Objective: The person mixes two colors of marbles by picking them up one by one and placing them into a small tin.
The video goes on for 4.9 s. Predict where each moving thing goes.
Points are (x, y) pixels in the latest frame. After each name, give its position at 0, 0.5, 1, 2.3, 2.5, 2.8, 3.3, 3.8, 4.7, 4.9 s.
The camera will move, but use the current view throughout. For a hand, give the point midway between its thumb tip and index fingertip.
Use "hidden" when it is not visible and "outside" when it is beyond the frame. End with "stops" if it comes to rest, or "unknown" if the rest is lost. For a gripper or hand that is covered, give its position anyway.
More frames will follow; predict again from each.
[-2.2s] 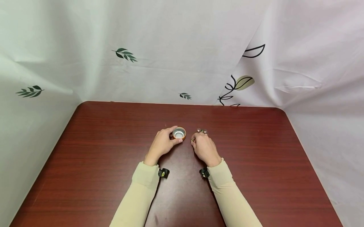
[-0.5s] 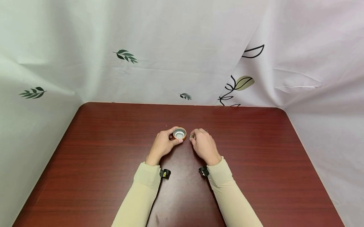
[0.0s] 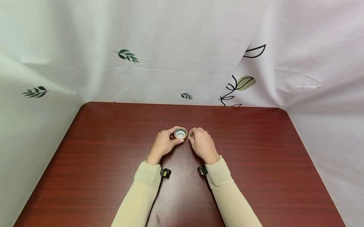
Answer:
yellowish glass marble: (190, 136) (188, 135) (186, 134) (178, 136) stops
right hand: (187, 137) (185, 135) (183, 135) (183, 134) (183, 134) (183, 134) (186, 134) (188, 135) (194, 136) (195, 138)

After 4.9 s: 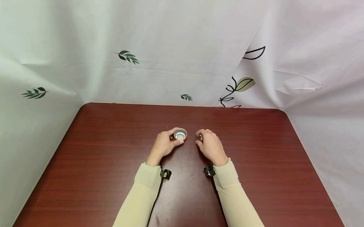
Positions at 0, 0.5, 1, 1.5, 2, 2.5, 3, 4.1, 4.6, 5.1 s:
right hand: (195, 139) (198, 141) (203, 142) (204, 142) (204, 142) (204, 142) (203, 143) (202, 144) stops

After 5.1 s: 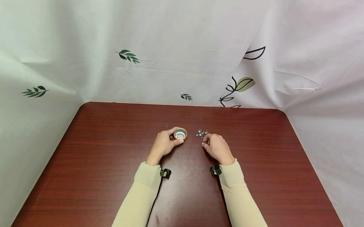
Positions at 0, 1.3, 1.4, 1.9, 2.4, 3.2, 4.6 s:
reddish glass marble: (204, 142) (201, 140) (201, 140) (199, 139) (197, 138) (193, 136) (186, 135)
right hand: (201, 145) (199, 143) (199, 143) (197, 141) (194, 140) (190, 138) (184, 136)

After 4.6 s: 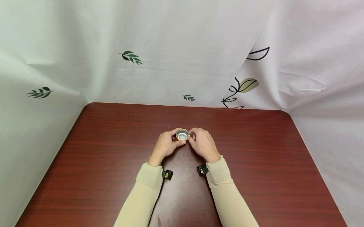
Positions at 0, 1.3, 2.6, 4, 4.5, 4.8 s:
right hand: (186, 137) (185, 137) (188, 137) (196, 138) (198, 139) (200, 139)

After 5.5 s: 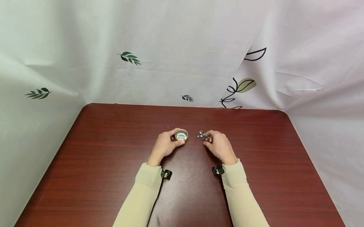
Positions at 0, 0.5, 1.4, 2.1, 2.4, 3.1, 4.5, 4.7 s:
right hand: (203, 141) (204, 141) (205, 141) (205, 140) (206, 140) (211, 140) stops

